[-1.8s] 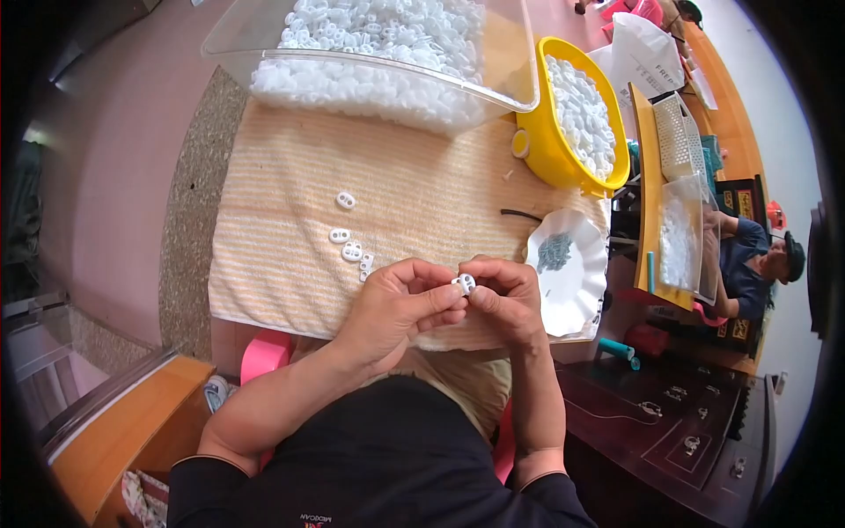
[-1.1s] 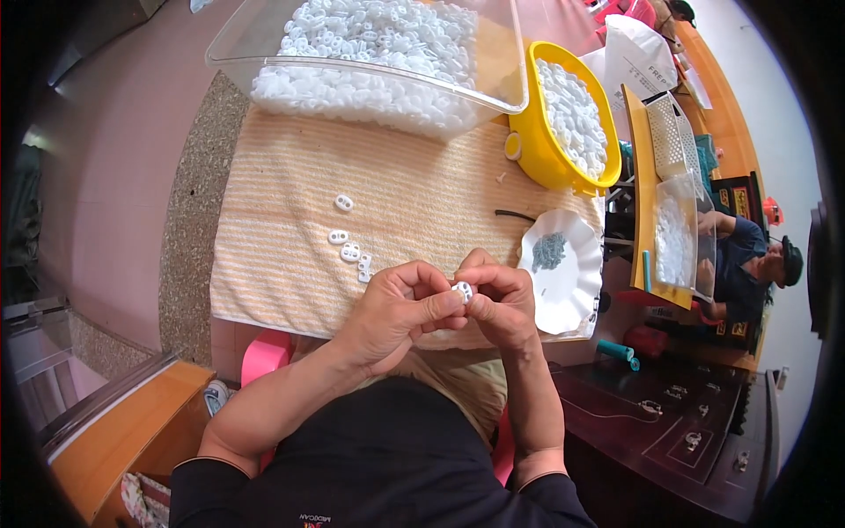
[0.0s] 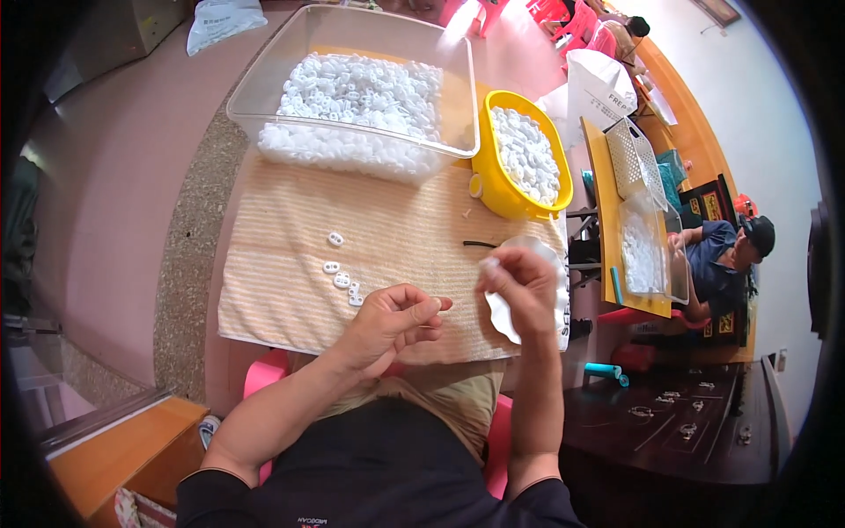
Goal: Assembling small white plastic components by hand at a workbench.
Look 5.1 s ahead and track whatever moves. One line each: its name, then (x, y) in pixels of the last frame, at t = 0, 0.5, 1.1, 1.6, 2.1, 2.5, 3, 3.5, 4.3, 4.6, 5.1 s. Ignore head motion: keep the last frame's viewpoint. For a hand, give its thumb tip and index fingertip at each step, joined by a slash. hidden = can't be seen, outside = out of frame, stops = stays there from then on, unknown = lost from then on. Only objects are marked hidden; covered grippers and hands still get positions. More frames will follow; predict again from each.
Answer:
small white plastic insert: (354, 288) (354, 288) (387, 279) (415, 272) (446, 311) (447, 314) (450, 320) (445, 316) stops
left hand: (430, 303)/(433, 304) (456, 329)/(454, 332) (472, 394)/(466, 389) (470, 350)/(464, 351) (435, 307)/(440, 311) (440, 313)/(446, 301) (444, 320)/(451, 311) (441, 318)/(449, 309) (437, 317)/(440, 308) stops
right hand: (486, 267)/(488, 260) (476, 212)/(476, 200) (367, 293)/(367, 279) (421, 275)/(419, 273) (450, 317)/(449, 306) (508, 306)/(510, 296) (516, 308)/(517, 303) (504, 308)/(502, 302) (453, 308)/(452, 303) (453, 311)/(450, 308) (452, 316)/(449, 311)

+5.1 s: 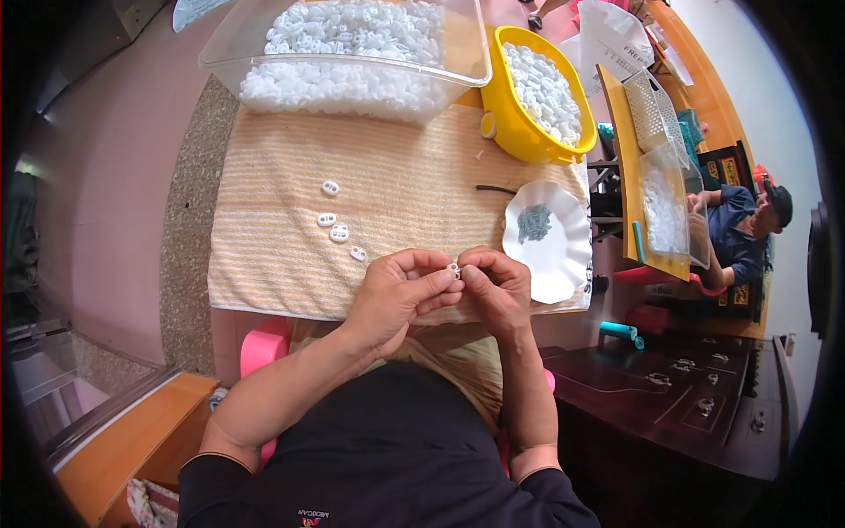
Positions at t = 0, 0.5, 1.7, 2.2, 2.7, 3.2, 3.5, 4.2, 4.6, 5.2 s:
small white plastic insert: (453, 271) (453, 270) (453, 271) (453, 275) (452, 270) (453, 271) (463, 271) (490, 318) (489, 314) (485, 309)
white oval plastic shell: (338, 235) (338, 235) (338, 235) (338, 235) (338, 235) (338, 235) (338, 235) (338, 235) (335, 239) (386, 209)
left hand: (445, 271)/(448, 264) (447, 273)/(449, 264) (450, 274)/(451, 266) (453, 278)/(452, 270) (451, 275)/(451, 266) (450, 274)/(450, 265) (455, 278)/(456, 269) (487, 326)/(494, 315) (485, 325)/(491, 308) (480, 316)/(482, 306)
right hand: (465, 270)/(462, 265) (466, 273)/(461, 266) (463, 270)/(459, 272) (462, 271)/(458, 275) (470, 268)/(460, 265) (467, 274)/(462, 265) (479, 263)/(474, 257) (355, 240)/(354, 228) (346, 242)/(352, 234) (390, 214)/(393, 208)

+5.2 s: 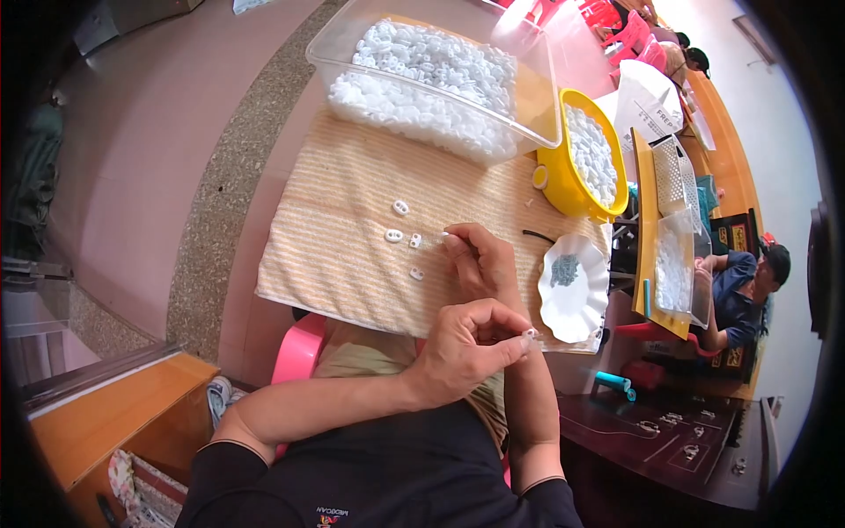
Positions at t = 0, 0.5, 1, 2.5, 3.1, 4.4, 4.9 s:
small white plastic insert: (531, 335) (520, 322) (512, 312) (481, 282) stops
white oval plastic shell: (446, 236) (487, 253) hidden (495, 283) stops
tiny metal spring: hidden (528, 321) (520, 311) (489, 283) stops
left hand: (526, 341)/(527, 333) (516, 327)/(517, 320) (509, 317)/(510, 310) (481, 284)/(479, 278) stops
right hand: (449, 242)/(451, 236) (489, 257)/(488, 250) (496, 273)/(486, 253) (493, 293)/(491, 270) stops

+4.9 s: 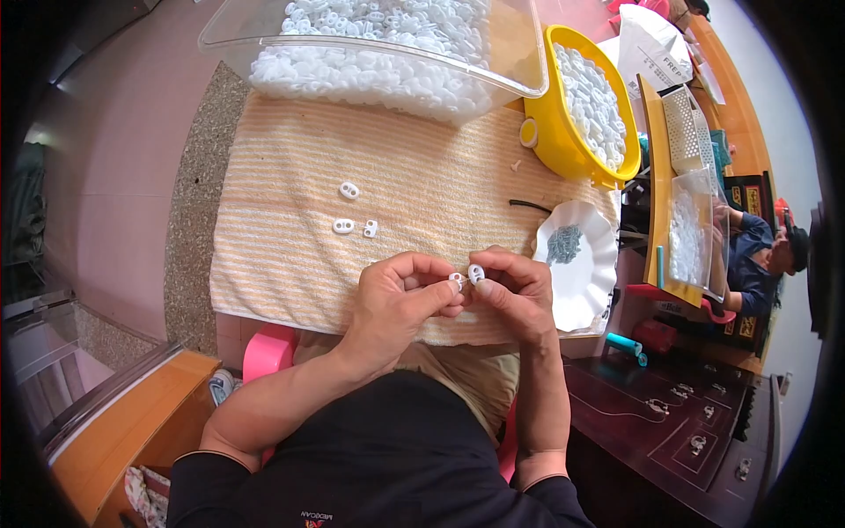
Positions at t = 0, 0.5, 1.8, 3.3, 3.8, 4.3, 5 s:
right hand: (479, 287)/(469, 260) (477, 285)/(470, 258) (476, 282)/(471, 256) (468, 290)/(465, 264) (470, 292)/(465, 264) (470, 295)/(466, 269) (469, 304)/(466, 278)

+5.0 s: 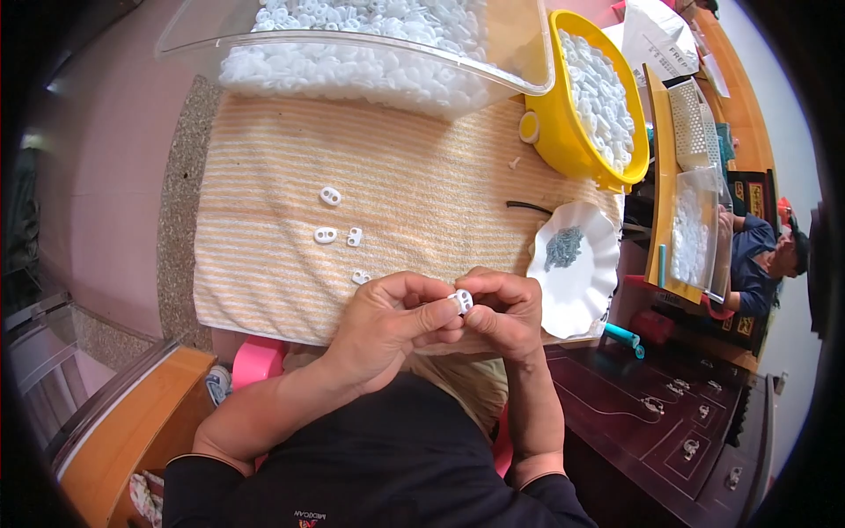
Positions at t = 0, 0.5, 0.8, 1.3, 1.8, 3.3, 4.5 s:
white oval plastic shell: (463, 301) (465, 305) (460, 312) (480, 320) hidden hidden hidden
small white plastic insert: (354, 236) (354, 236) (354, 236) (354, 236) (354, 236) (471, 280) (470, 321)
left hand: (446, 302)/(452, 295) (452, 310)/(448, 309) (455, 315)/(450, 316) (463, 321)/(456, 319) (484, 338)/(478, 337) (464, 305)/(463, 308) (468, 328)/(470, 316)
right hand: (461, 315)/(458, 286) (461, 316)/(461, 287) (457, 325)/(457, 298) (468, 332)/(472, 313) (640, 153)/(650, 141) (475, 271)/(476, 260) (477, 316)/(474, 305)

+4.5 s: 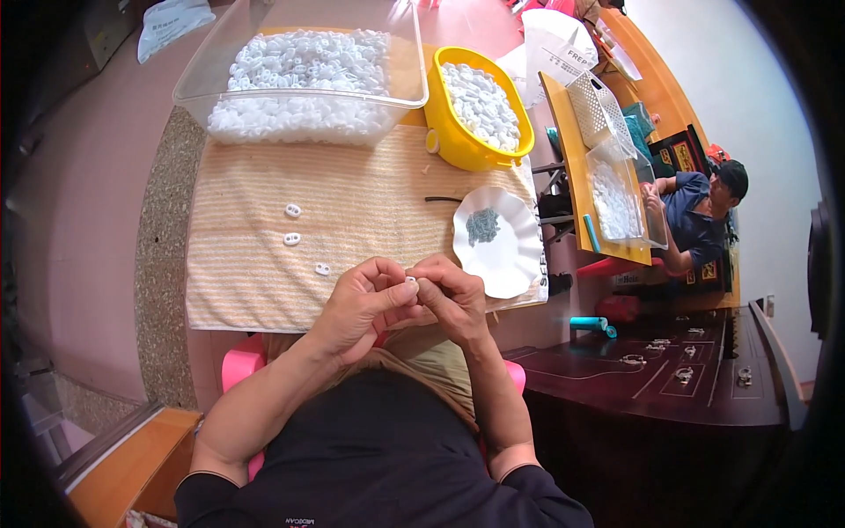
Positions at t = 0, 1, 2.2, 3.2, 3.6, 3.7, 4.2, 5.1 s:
small white plastic insert: (411, 281) (411, 282) (411, 281) (429, 300) (422, 299) (420, 302) (413, 298) hidden
left hand: (409, 284)/(409, 277) (410, 287)/(410, 277) (410, 285)/(410, 277) (422, 291)/(430, 297) (422, 291)/(426, 294) (422, 291)/(424, 294) (416, 287)/(416, 286) (393, 264)/(397, 268)
right hand: (418, 284)/(413, 274) (507, 232)/(502, 218) (504, 250)/(503, 244) (435, 298)/(434, 294) (433, 289)/(427, 291) (431, 289)/(425, 290) (427, 284)/(421, 286) (423, 253)/(423, 251)

